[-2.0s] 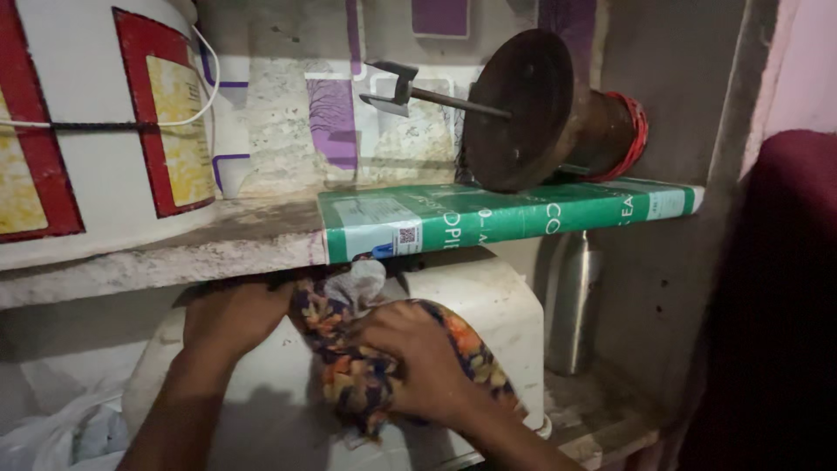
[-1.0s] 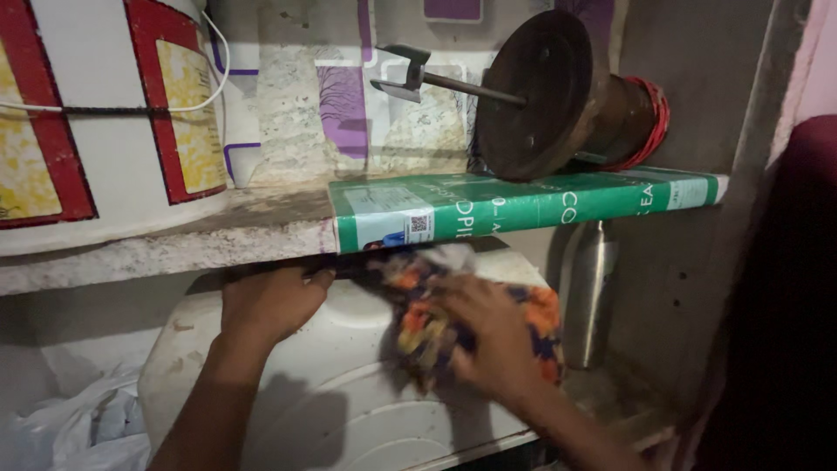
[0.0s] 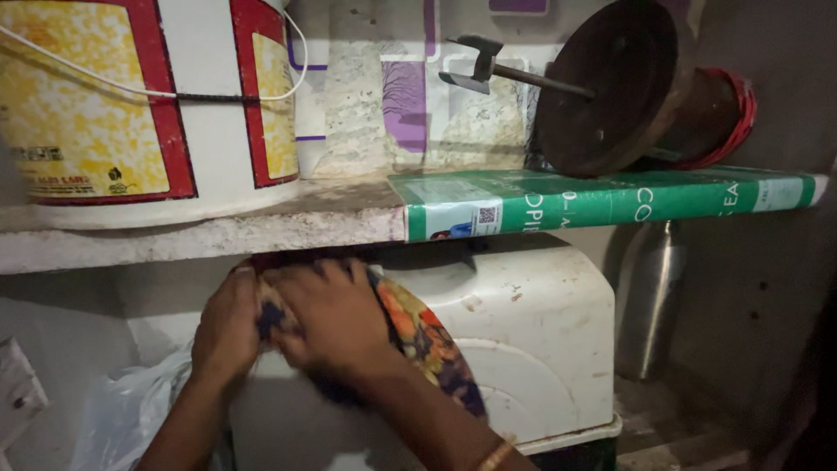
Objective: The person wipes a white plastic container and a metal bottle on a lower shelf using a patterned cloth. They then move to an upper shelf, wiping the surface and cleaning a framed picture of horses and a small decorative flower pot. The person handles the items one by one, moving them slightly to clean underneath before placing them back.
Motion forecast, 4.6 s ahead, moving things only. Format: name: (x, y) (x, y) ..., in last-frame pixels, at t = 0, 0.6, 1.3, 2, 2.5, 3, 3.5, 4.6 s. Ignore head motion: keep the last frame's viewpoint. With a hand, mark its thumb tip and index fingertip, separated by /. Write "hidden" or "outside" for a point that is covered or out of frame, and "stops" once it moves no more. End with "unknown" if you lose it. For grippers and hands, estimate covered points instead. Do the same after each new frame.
floral patterned cloth: (379, 334) (356, 331) (355, 322) (452, 300) (375, 338) (375, 458) outside outside
left hand: (248, 277)/(256, 280) (289, 274)/(292, 264) (259, 266)/(260, 253) (322, 268)/(319, 265) (335, 280)/(325, 281) (357, 317)/(334, 274) (329, 370)/(312, 311) (322, 353)/(305, 296)
right hand: (281, 340)/(274, 281) (341, 315)/(347, 261) (283, 342)/(270, 289) (434, 277)/(449, 244) (345, 375)/(336, 325) outside outside outside

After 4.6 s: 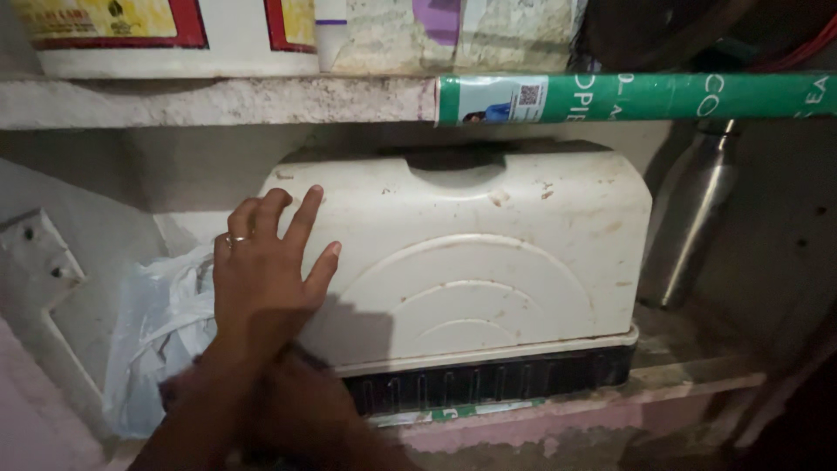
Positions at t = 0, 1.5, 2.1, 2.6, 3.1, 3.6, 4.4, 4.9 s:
floral patterned cloth: (229, 390) (571, 349) (542, 355) (616, 337) (575, 318) (633, 332) (623, 337) (614, 356)
left hand: (334, 251)/(315, 191) (495, 221)/(477, 162) (503, 226)/(471, 166) (519, 208)/(484, 149) (536, 201)/(504, 142) (539, 206)/(509, 145) (528, 221)/(516, 163) (534, 216)/(517, 160)
right hand: (234, 428)/(227, 393) (583, 371)/(572, 337) (559, 408)/(532, 366) (625, 345)/(629, 306) (543, 361)/(534, 323) (616, 354)/(595, 316) (635, 341)/(628, 298) (639, 346)/(639, 308)

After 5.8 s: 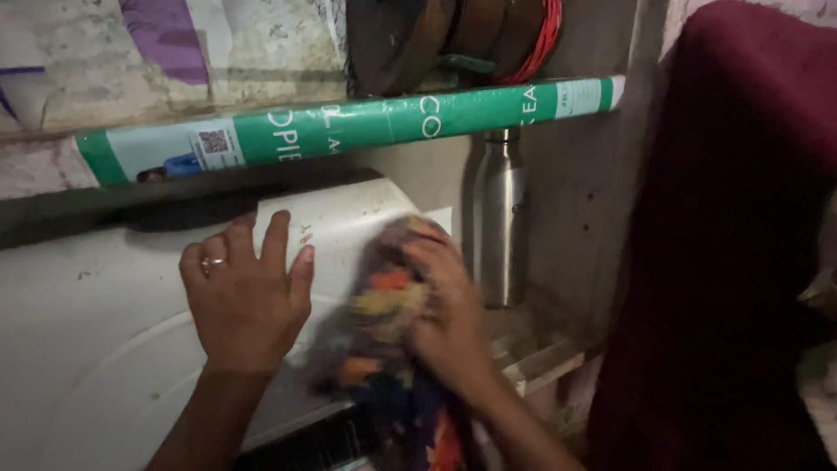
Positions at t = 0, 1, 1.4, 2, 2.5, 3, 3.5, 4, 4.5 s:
floral patterned cloth: (392, 334) (359, 273) (362, 259) (399, 276) (444, 355) (503, 350) (488, 315) (478, 290) (478, 338)
left hand: (307, 253)/(280, 217) (273, 190)/(249, 208) (296, 207)/(256, 198) (319, 212)/(267, 225) (371, 222)/(347, 177) (380, 229)/(350, 179) (382, 229)/(351, 187) (452, 232)/(432, 196) (448, 231)/(428, 198)
right hand: (418, 306)/(410, 248) (292, 205)/(320, 191) (305, 182)/(330, 153) (387, 168)/(369, 165) (457, 281)/(441, 309) (501, 302)/(497, 320) (462, 345)/(457, 320) (444, 303)/(445, 286) (460, 330)/(448, 320)

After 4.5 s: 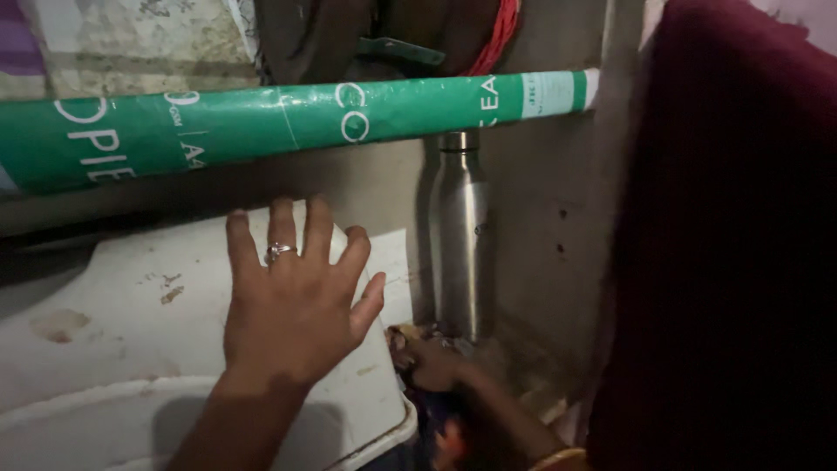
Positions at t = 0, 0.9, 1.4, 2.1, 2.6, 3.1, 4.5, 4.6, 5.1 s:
floral patterned cloth: (432, 386) (416, 360) (473, 424) (436, 348) (435, 382) (475, 358) (458, 447) (457, 440) (456, 251)
stainless steel bottle: (462, 239) (462, 239) (462, 239) (462, 239) (462, 239) (462, 239) (462, 239) (462, 239) (449, 273)
left hand: (375, 276)/(346, 232) (370, 278)/(339, 237) (364, 271)/(334, 232) (379, 278)/(343, 243) (371, 271)/(338, 242) (358, 267)/(325, 234) (374, 289)/(354, 243) (374, 270)/(362, 246) (469, 144)/(442, 137)
right hand: (409, 379)/(395, 366) (399, 375)/(397, 359) (501, 426)/(490, 426) (393, 357)/(398, 339) (459, 391)/(459, 383) (473, 353)/(487, 317) (482, 441)/(475, 431) (480, 418)/(472, 408) (474, 167)/(479, 154)

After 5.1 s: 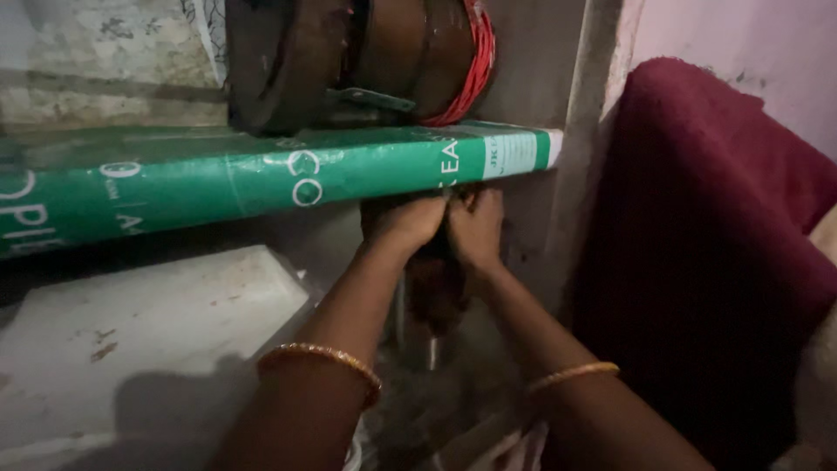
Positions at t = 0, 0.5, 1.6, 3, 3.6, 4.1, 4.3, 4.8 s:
floral patterned cloth: (434, 281) (427, 291) (432, 331) (432, 263) (444, 306) (454, 343) (458, 358) (452, 364)
stainless steel bottle: (421, 314) (408, 293) (398, 284) (394, 279) (399, 287) (399, 295) stops
left hand: (451, 179)/(426, 167) (433, 154)/(415, 140) (413, 178)/(398, 170) (418, 199)/(381, 193) (410, 200)/(382, 198) (412, 207)/(375, 194) stops
right hand: (457, 199)/(463, 185) (440, 244)/(444, 205) (452, 274)/(448, 251) (428, 242)/(430, 225) (422, 317)/(424, 304) (433, 349)/(436, 339) (450, 355)/(453, 348) (432, 356)/(439, 345)

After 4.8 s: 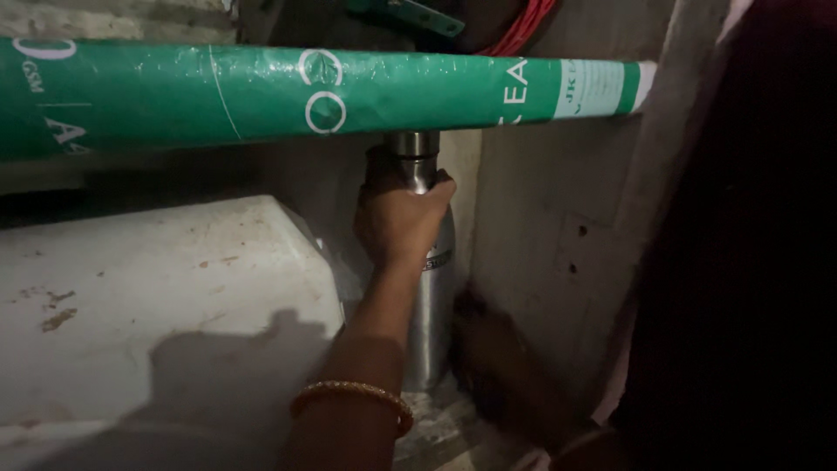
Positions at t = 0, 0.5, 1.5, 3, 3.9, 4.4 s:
floral patterned cloth: (473, 347) (483, 363) (452, 380) (477, 364) (472, 363) (480, 366)
stainless steel bottle: (428, 266) (406, 255) (402, 248) (398, 247) stops
left hand: (448, 176)/(401, 159) (437, 228)/(369, 187) (417, 264)/(370, 204) (438, 289)/(412, 232) (437, 293)/(414, 239) (436, 286)/(406, 232)
right hand: (453, 338)/(460, 327) (470, 339)/(477, 330) (455, 348)/(444, 318) (451, 343)/(452, 328) (429, 319)/(428, 295) (443, 330)/(444, 320)

